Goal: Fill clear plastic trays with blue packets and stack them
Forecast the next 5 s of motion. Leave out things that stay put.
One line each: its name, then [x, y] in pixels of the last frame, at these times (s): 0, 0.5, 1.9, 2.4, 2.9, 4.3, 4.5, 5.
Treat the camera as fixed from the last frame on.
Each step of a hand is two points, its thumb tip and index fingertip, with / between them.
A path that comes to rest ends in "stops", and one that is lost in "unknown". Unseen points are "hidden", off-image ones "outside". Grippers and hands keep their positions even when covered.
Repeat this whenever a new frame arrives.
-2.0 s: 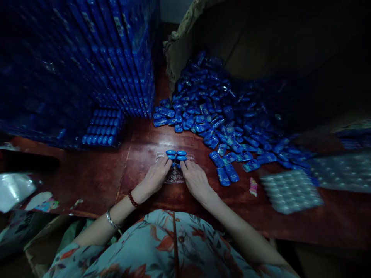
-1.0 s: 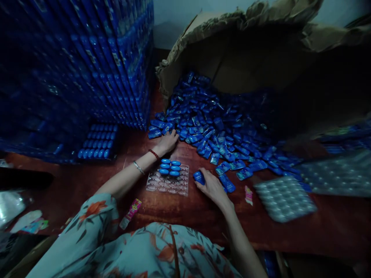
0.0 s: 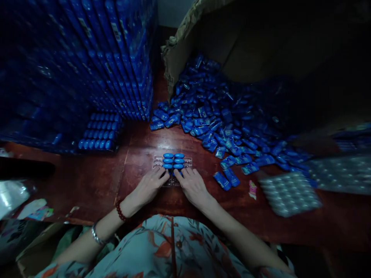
clear plastic tray: [172, 170] [175, 169] [172, 165] [174, 167] [169, 170] [162, 171] stops
blue packet: [222, 181] [223, 180] [174, 177] [177, 177] [177, 177] hidden hidden hidden
blue packet: hidden hidden hidden hidden hidden [168, 201] [137, 179] [154, 184]
blue packet: hidden hidden hidden hidden hidden [194, 186] [169, 195] [197, 173]
left hand: [163, 179]/[171, 176] [161, 167]/[169, 159] [160, 182]/[167, 178] [157, 178]/[167, 178] [161, 183]/[169, 184] [159, 205]/[166, 198] [135, 181]/[133, 178] [151, 183]/[150, 178]
right hand: [181, 178]/[174, 170] [221, 184]/[222, 173] [183, 182]/[171, 173] [209, 145]/[213, 135] [198, 170]/[197, 159] [198, 191]/[197, 184] [174, 198]/[172, 192] [199, 175]/[199, 167]

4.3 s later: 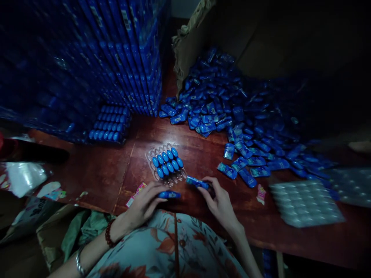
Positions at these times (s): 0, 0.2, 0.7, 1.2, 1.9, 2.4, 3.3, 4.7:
clear plastic tray: [166, 164] [166, 164] [166, 164] [166, 164] [177, 159] [180, 159] [185, 163] [185, 163]
blue packet: [169, 195] [139, 171] [153, 179] [166, 179] [170, 170] [178, 171] stops
blue packet: [197, 183] [168, 190] [194, 172] [178, 178] [181, 172] [191, 174] stops
blue packet: hidden [219, 200] [219, 200] [219, 200] [219, 200] [219, 193] [216, 164] [216, 164]
blue packet: hidden hidden hidden hidden hidden hidden [208, 126] [174, 137]
blue packet: hidden hidden hidden hidden hidden hidden [215, 146] [205, 151]
left hand: [160, 197]/[167, 191] [138, 173]/[137, 170] [154, 176]/[153, 171] [157, 182]/[165, 174] [167, 179]/[173, 174] [176, 162]/[174, 141] [205, 130]/[214, 127] [174, 142]/[174, 133]
right hand: [200, 188]/[200, 181] [176, 192]/[174, 187] [203, 172]/[203, 165] [190, 183]/[181, 174] [180, 178]/[176, 169] [214, 185]/[226, 172] [217, 136]/[215, 131] [214, 155]/[205, 147]

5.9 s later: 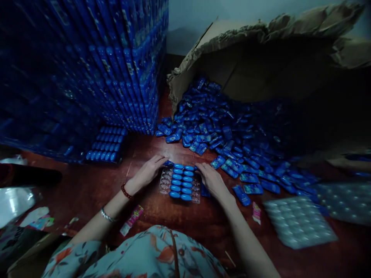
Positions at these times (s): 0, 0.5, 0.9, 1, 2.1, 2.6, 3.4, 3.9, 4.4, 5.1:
blue packet: [206, 190] hidden hidden hidden [207, 187] [213, 186] [193, 181] stops
blue packet: [197, 168] [195, 169] [197, 170] [196, 169] [196, 177] stops
blue packet: hidden hidden hidden hidden [178, 141] [149, 172] [165, 172] stops
blue packet: hidden hidden hidden hidden hidden hidden hidden [165, 136] [154, 158] [160, 177]
blue packet: hidden hidden hidden hidden hidden hidden hidden [205, 148] [212, 180] [192, 189]
left hand: [162, 165]/[170, 158] [164, 170]/[169, 169] [164, 168]/[170, 167] [164, 169]/[167, 170] [178, 144]/[181, 138] [147, 173]/[149, 171] [162, 177]/[169, 175] [164, 137]/[163, 130] [154, 161]/[152, 159] [157, 179]/[162, 179]
right hand: [199, 171]/[193, 165] [203, 175]/[192, 168] [202, 174]/[191, 167] [201, 174]/[191, 168] [201, 186]/[212, 177] [211, 186]/[211, 183] [198, 186]/[189, 180] [204, 151]/[206, 146] [207, 175]/[210, 171] [201, 197]/[190, 189]

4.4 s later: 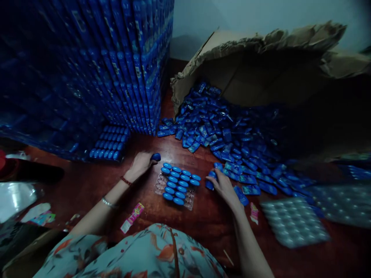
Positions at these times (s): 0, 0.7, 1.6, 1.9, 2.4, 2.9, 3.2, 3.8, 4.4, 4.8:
clear plastic tray: [177, 188] [175, 187] [180, 187] [185, 189] [186, 183] stops
blue packet: [155, 158] [161, 176] [164, 174] [168, 179] [172, 175] [172, 175] [172, 175] [172, 175] hidden hidden
blue packet: [211, 180] [192, 188] [203, 182] [203, 182] [203, 182] [203, 182] [203, 182] [203, 182] hidden hidden
blue packet: hidden hidden hidden hidden hidden hidden [170, 143] [152, 179] [170, 180] [169, 178]
blue packet: hidden hidden hidden hidden hidden [196, 152] [221, 168] [203, 191] [200, 189] [200, 188]
left hand: [155, 161]/[153, 158] [159, 178]/[163, 178] [163, 175]/[164, 173] [165, 182]/[165, 178] [160, 165]/[162, 164] [185, 144]/[190, 137] [169, 150]/[174, 144] [151, 182]/[151, 177] [166, 185]/[171, 185] [168, 185]/[168, 187]
right hand: [207, 175]/[209, 172] [201, 196]/[190, 189] [168, 173]/[167, 173] [172, 177]/[171, 179] [188, 159]/[185, 158] [196, 155]/[197, 149] [223, 172]/[221, 167] [211, 197]/[199, 188] [201, 193]/[198, 187] [203, 193]/[195, 184]

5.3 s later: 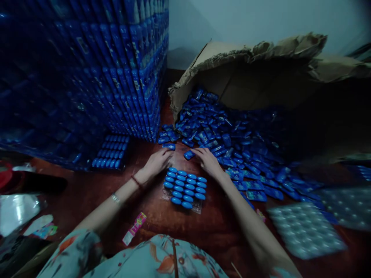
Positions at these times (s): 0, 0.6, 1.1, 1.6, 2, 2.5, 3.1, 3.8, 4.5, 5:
clear plastic tray: [184, 190] [184, 190] [184, 190] [183, 189] [181, 188] [181, 189] [181, 189] [181, 190] [186, 184] [106, 159]
blue packet: [169, 147] [148, 172] [160, 190] [163, 193] [164, 189] [163, 190] [163, 190] [163, 190] hidden hidden
blue packet: [189, 154] [225, 199] [198, 200] [199, 201] [196, 202] [195, 202] [195, 202] [195, 202] hidden hidden
blue packet: hidden hidden hidden hidden [167, 141] [161, 138] [147, 186] [161, 198] hidden hidden
blue packet: hidden hidden hidden hidden [229, 188] [218, 184] [198, 211] [193, 209] hidden hidden
left hand: [168, 160]/[173, 155] [147, 171]/[149, 162] [155, 197]/[164, 189] [159, 199]/[168, 195] [162, 198]/[170, 195] [165, 143]/[167, 139] [143, 188]/[139, 184] [161, 205]/[167, 205] [163, 182]/[164, 170] [102, 185]/[86, 180]
right hand: [202, 159]/[190, 151] [223, 202]/[225, 192] [202, 208]/[196, 197] [210, 213]/[196, 202] [200, 209]/[191, 196] [220, 187]/[218, 178] [204, 219]/[198, 210] [203, 217]/[187, 210] [202, 190]/[204, 175] [115, 130]/[107, 130]

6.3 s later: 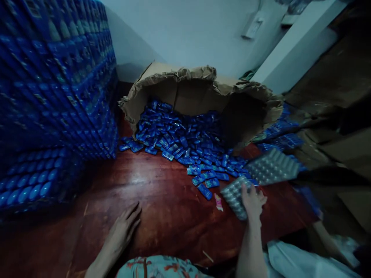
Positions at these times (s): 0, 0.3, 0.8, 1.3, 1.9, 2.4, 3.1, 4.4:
clear plastic tray: [239, 195] [224, 195] [224, 201] [224, 197] [162, 197] [152, 196] [148, 223] [156, 222]
blue packet: hidden hidden hidden hidden [192, 174] [185, 174] [170, 192] [161, 202]
left hand: [138, 218]/[142, 207] [151, 215]/[156, 206] [164, 216]/[171, 209] [201, 219]/[204, 206] [148, 189]/[145, 177] [150, 203]/[152, 190] [150, 248]/[156, 219] [164, 228]/[161, 209]
right hand: [245, 182]/[253, 182] [227, 185]/[234, 182] [210, 208]/[209, 209] [223, 203]/[217, 202] [162, 217]/[156, 215] [187, 179]/[185, 169] [173, 189]/[172, 186] [161, 200]/[163, 196]

